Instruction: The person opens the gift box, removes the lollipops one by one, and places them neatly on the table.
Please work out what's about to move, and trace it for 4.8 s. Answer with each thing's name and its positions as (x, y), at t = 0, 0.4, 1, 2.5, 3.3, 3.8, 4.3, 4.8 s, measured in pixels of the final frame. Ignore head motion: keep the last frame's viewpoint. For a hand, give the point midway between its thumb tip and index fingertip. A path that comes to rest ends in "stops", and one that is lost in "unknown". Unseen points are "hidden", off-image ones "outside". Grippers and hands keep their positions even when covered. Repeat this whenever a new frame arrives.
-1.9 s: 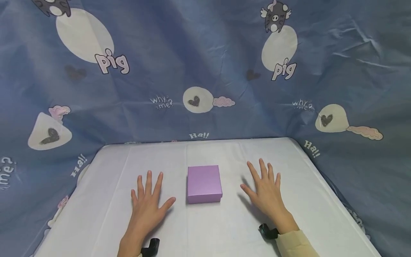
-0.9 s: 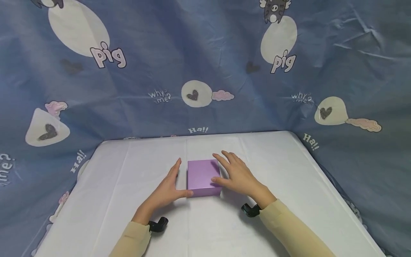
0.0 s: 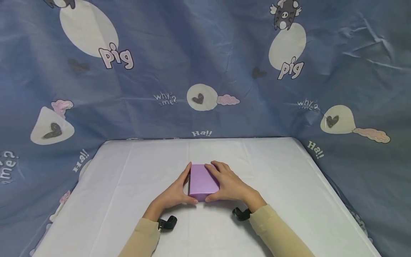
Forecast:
purple gift box lid: (205, 180) (205, 180) (205, 179) (206, 175) (202, 175) (196, 178) (189, 177) (173, 182)
left hand: (190, 182) (190, 183) (189, 183) (189, 183) (185, 170) (177, 174) (170, 173) (151, 178)
right hand: (201, 181) (201, 181) (201, 182) (201, 178) (198, 179) (194, 175) (199, 165) (185, 170)

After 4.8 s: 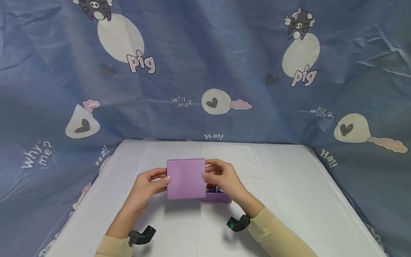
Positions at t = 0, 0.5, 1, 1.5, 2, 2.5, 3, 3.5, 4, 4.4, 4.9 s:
purple gift box lid: (186, 179) (173, 178) (166, 183) (162, 181) (163, 189) (164, 196) (160, 195) (155, 193) (154, 189) stops
left hand: (166, 174) (150, 171) (145, 175) (138, 180) (139, 181) (141, 190) (140, 191) (135, 187) (134, 181) (157, 163) (186, 161)
right hand: (198, 168) (187, 171) (178, 184) (173, 183) (173, 178) (169, 187) (172, 186) (166, 188) (165, 183) (174, 172) (207, 160)

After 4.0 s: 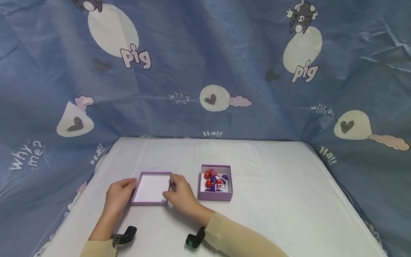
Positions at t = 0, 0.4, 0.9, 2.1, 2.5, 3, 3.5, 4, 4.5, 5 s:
pink lollipop: (213, 173) (213, 173) (213, 173) (213, 173) (214, 173) (214, 173) (213, 172) (215, 170) (220, 168) (231, 165)
left hand: (131, 180) (154, 162) (184, 160) (199, 168) stops
right hand: (163, 183) (172, 171) (205, 159) (212, 173) (213, 174) (212, 174) (213, 172) (214, 171) (220, 170) (229, 169)

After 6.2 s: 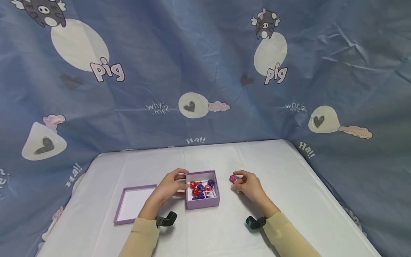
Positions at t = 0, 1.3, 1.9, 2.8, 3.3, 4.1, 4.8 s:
right hand: (229, 180) (229, 180) (229, 178) (232, 168) (220, 165) (196, 177) (193, 185)

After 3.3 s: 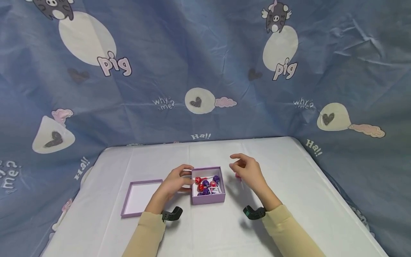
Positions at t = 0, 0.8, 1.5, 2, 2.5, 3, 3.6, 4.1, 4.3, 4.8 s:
purple lollipop: (205, 183) (205, 183) (206, 183) (203, 185) (204, 179) (206, 175) (206, 174) (206, 172) (209, 171) (215, 169)
right hand: (226, 161) (202, 173) (198, 181) (200, 181) (200, 178) (202, 177) (201, 176) (201, 174) (203, 172) (209, 170)

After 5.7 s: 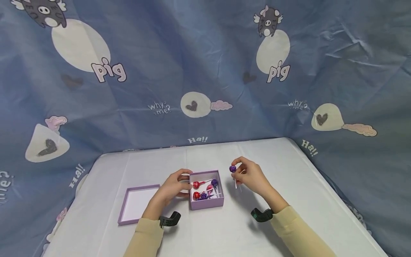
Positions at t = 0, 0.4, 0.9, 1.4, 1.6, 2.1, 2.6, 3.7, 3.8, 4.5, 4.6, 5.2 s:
purple lollipop: (233, 170) (241, 172) (244, 175) (250, 176) (250, 177) (247, 176) (246, 176) (246, 176) (246, 175) (246, 176) (246, 176) hidden
right hand: (227, 171) (235, 172) (238, 175) (244, 176) (244, 176) (241, 176) (240, 175) (240, 176) (240, 176) (245, 171) (246, 169) (235, 170)

